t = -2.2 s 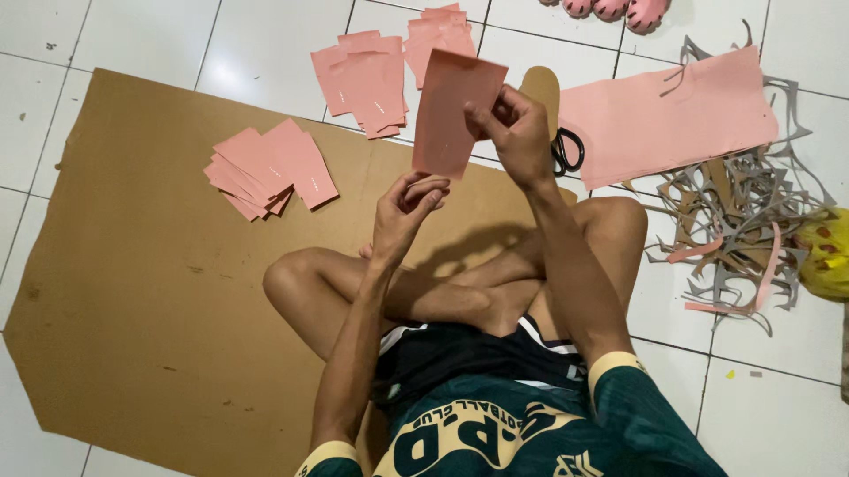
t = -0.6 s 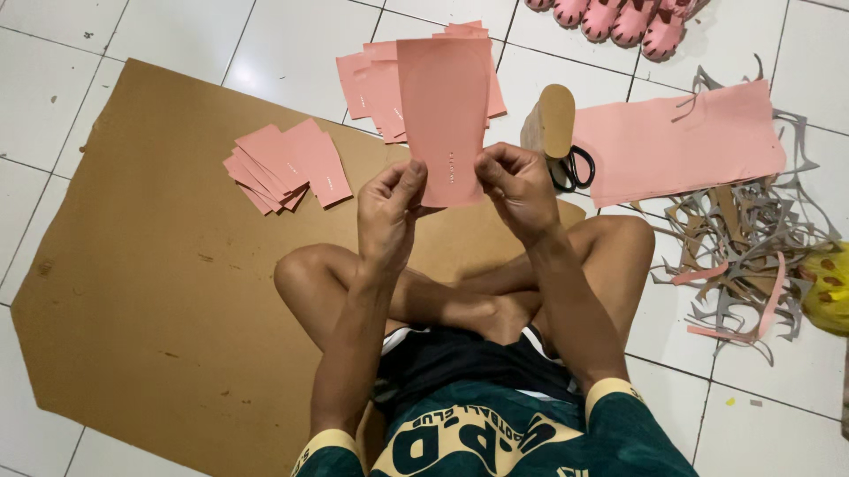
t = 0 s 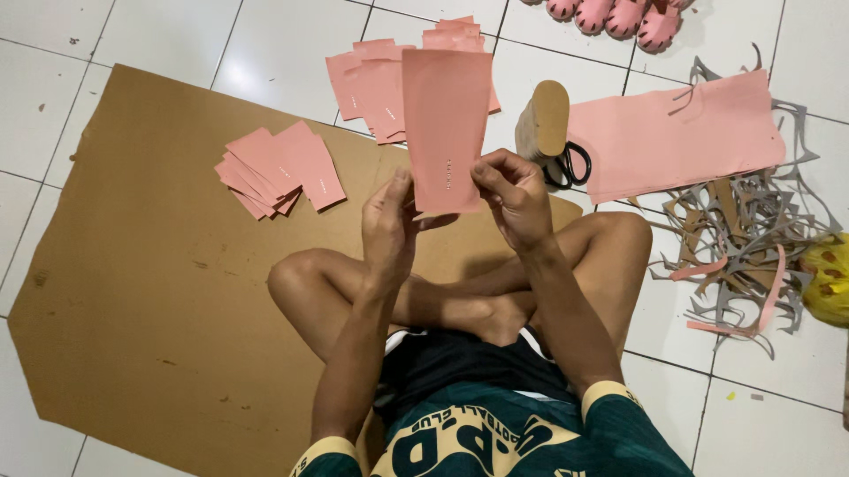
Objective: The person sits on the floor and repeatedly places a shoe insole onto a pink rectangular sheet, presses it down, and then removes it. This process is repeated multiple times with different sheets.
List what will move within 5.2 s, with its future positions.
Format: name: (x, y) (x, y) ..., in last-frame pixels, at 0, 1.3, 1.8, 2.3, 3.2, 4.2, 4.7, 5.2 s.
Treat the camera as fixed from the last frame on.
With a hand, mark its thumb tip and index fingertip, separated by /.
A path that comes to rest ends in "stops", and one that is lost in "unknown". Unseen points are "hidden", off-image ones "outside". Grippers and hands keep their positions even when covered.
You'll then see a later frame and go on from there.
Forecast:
pink rectangular sheet: (446, 130) (442, 190) (444, 190) (440, 200) (429, 200) (330, 133) (318, 144) (318, 144)
left hand: (404, 179)/(433, 182) (458, 269)/(450, 227) (456, 289)/(437, 236) (444, 211)/(453, 190) (425, 241)/(414, 203) (443, 262)/(439, 258) (417, 158)/(402, 143) (411, 120)/(385, 113)
right hand: (481, 167)/(477, 173) (419, 246)/(427, 204) (415, 217)/(429, 175) (507, 183)/(496, 170) (434, 199)/(451, 163) (367, 190)/(371, 185) (536, 132)/(569, 106) (537, 141)/(570, 112)

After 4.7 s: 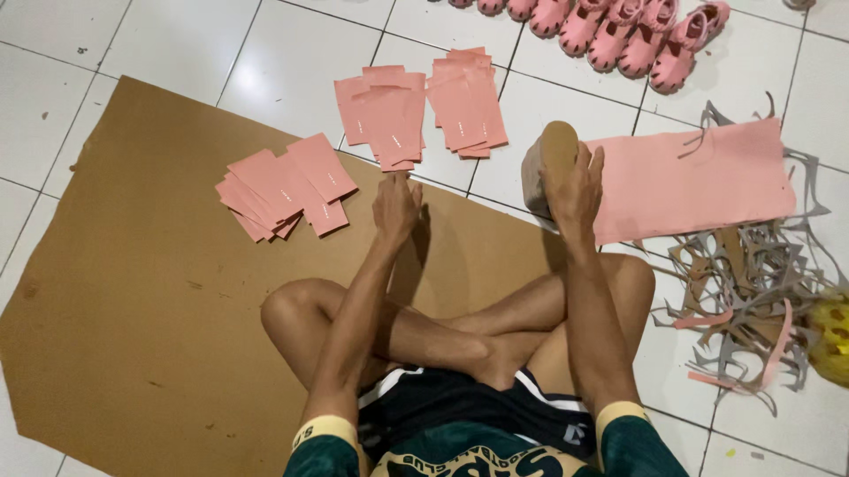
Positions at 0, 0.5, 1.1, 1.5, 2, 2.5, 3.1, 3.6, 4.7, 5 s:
pink rectangular sheet: (390, 129) (381, 117) (357, 136) (436, 185) (461, 215) (464, 210) (472, 207) (447, 210) (446, 218) (442, 217)
brown shoe insole: (560, 156) (562, 157) (516, 176) (519, 201) (485, 228) (486, 228) (495, 226) (536, 230) (493, 224) (467, 222)
left hand: (421, 185)/(407, 169) (417, 145)/(391, 136) (357, 160)/(351, 163) (408, 198)/(416, 190) (431, 226)/(433, 220) (437, 230)/(440, 217) (446, 242)/(446, 232) (412, 227)/(418, 213) (414, 252)/(414, 235) (419, 266)/(421, 241)
right hand: (543, 167)/(578, 143) (544, 176)/(579, 149) (537, 180)/(542, 168) (517, 216)/(517, 209) (476, 232)/(472, 226) (477, 234)/(472, 233) (487, 230)/(487, 225) (521, 229)/(525, 222) (493, 225)/(494, 222) (466, 219)/(472, 209)

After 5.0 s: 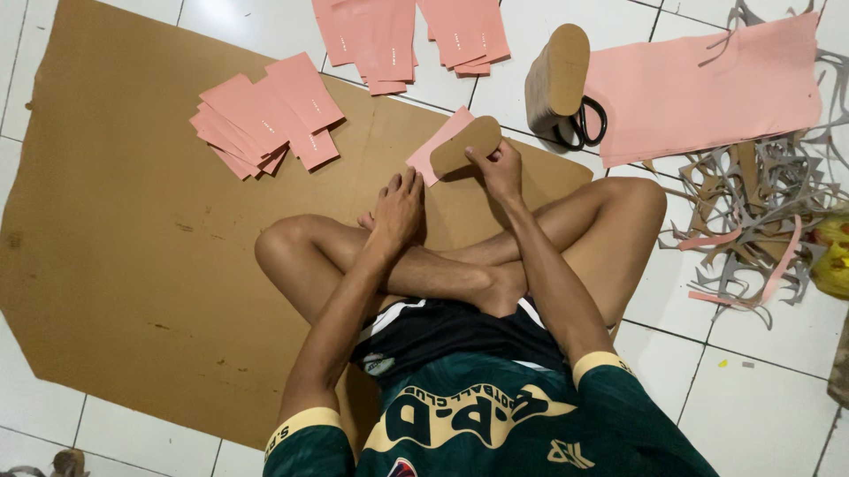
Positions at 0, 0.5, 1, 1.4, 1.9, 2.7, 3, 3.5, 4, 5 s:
pink rectangular sheet: (439, 144) (442, 145) (445, 147) (446, 147) (446, 147) (445, 149) (445, 148) (447, 145) (474, 81) (482, 51)
brown shoe insole: (466, 147) (450, 148) (449, 148) (448, 148) (448, 149) (448, 149) (447, 149) hidden hidden hidden
left hand: (416, 199)/(417, 172) (417, 200)/(417, 169) (416, 200)/(417, 171) (416, 200)/(416, 170) (417, 202)/(418, 173) (416, 207)/(419, 174) (416, 212)/(420, 175) (430, 175)/(426, 166) (447, 158)/(448, 144) (450, 157)/(454, 149)
right hand: (464, 144)/(471, 134) (451, 151)/(458, 139) (450, 149)/(454, 141) (449, 150)/(457, 146) (450, 151)/(459, 144) (470, 133)/(478, 133) (470, 136)/(496, 129) (494, 106)/(489, 107) (495, 53)/(492, 50) outside/(505, 5)

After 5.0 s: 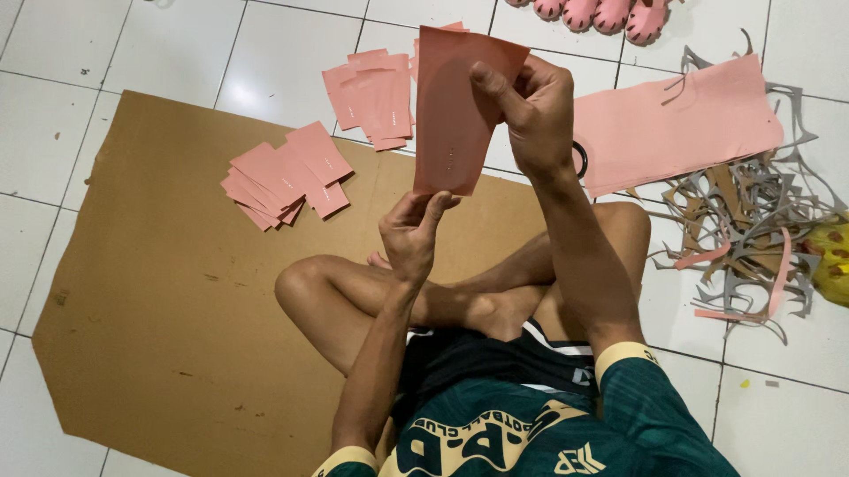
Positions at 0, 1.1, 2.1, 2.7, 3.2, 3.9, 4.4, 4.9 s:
pink rectangular sheet: (459, 110) (451, 130) (434, 138) (449, 194) (451, 200) (427, 188) (426, 206) (423, 208)
left hand: (443, 198)/(446, 192) (427, 193)/(434, 187) (406, 176)/(421, 174) (458, 267)/(446, 231) (471, 295)/(455, 246) (429, 205)/(411, 181) (413, 247)/(406, 215) (430, 238)/(404, 203)
right hand: (480, 69)/(472, 75) (496, 73)/(474, 102) (471, 165)/(466, 168) (452, 230)/(468, 199) (427, 232)/(435, 191) (481, 204)/(487, 178) (401, 229)/(407, 193) (460, 229)/(486, 189)

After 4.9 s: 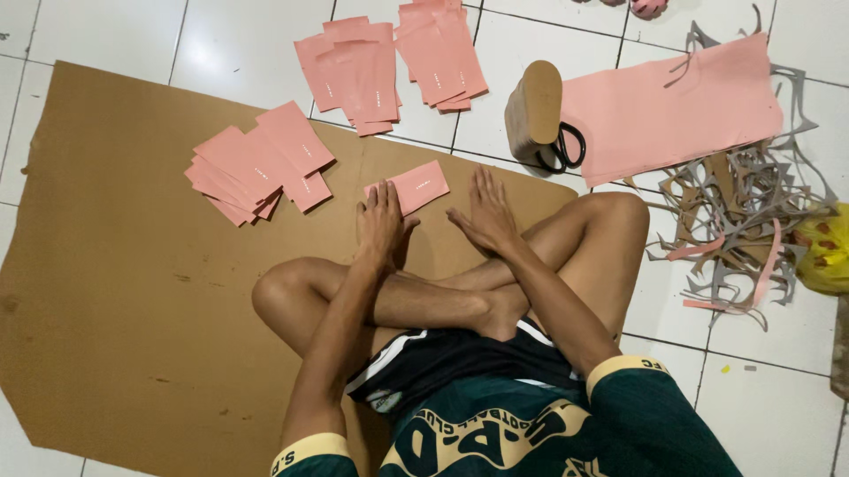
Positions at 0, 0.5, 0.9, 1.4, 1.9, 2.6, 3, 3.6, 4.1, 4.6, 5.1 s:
pink rectangular sheet: (409, 189) (445, 214) (447, 183) (342, 95) (268, 156) stops
brown shoe insole: hidden (440, 214) (448, 183) hidden hidden hidden hidden hidden hidden hidden hidden
pink rectangular sheet: hidden hidden hidden hidden hidden (360, 89) (356, 89) (352, 89) (363, 80) (393, 73) (427, 165)
brown shoe insole: (541, 102) (541, 102) (541, 102) (541, 102) (541, 102) (558, 87) (568, 92) (565, 96) (564, 96) (568, 96) (571, 146)
left hand: (416, 222)/(388, 185) (425, 227)/(426, 220) (343, 240)/(317, 253) (415, 277)/(404, 262) (404, 342)/(415, 341) (421, 129)/(410, 116) (383, 117)/(356, 108) (361, 104)/(339, 99) (364, 97)/(355, 105) (387, 108)/(377, 93) (426, 197)/(403, 179)
right hand: (448, 214)/(475, 171) (457, 203)/(453, 191) (472, 175)/(469, 166) (356, 140)/(362, 118) (463, 178)/(471, 163) (528, 119)/(565, 87) (532, 131)/(574, 99) (532, 134)/(573, 102) (531, 133)/(573, 101) (538, 125)/(582, 97) (548, 157)/(576, 146)

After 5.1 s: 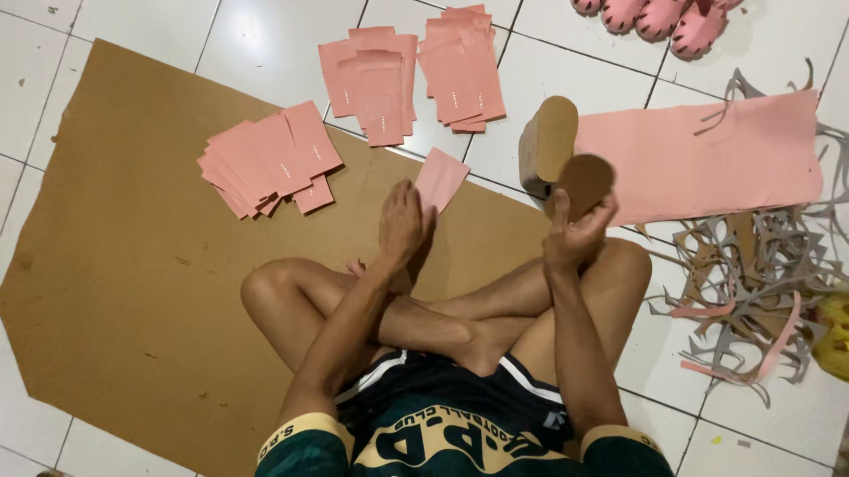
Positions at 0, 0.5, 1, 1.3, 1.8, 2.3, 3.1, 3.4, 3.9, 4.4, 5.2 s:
pink rectangular sheet: (439, 182) (452, 208) stops
brown shoe insole: (582, 187) (524, 209) (470, 252) (400, 234) (368, 267) (394, 213) (370, 252) (384, 181) (311, 284) (335, 316) (438, 214)
left hand: (435, 212)/(415, 190) (431, 215)/(417, 186) (473, 248)/(470, 250) (398, 228)/(403, 230) (362, 255)/(365, 266) (390, 204)/(395, 207) (367, 228)/(370, 227) (384, 160)/(367, 160) (313, 271)/(297, 269) (337, 305)/(319, 300) (428, 180)/(406, 187)
right hand: (562, 191)/(594, 183) (531, 204)/(542, 194) (577, 292)/(592, 269) (510, 403)/(486, 366) (549, 257)/(576, 234) (506, 253)/(509, 220) (474, 238)/(507, 207) (475, 266)/(496, 227) (369, 309)/(360, 278) (460, 367)/(463, 334) (641, 314)/(627, 294)

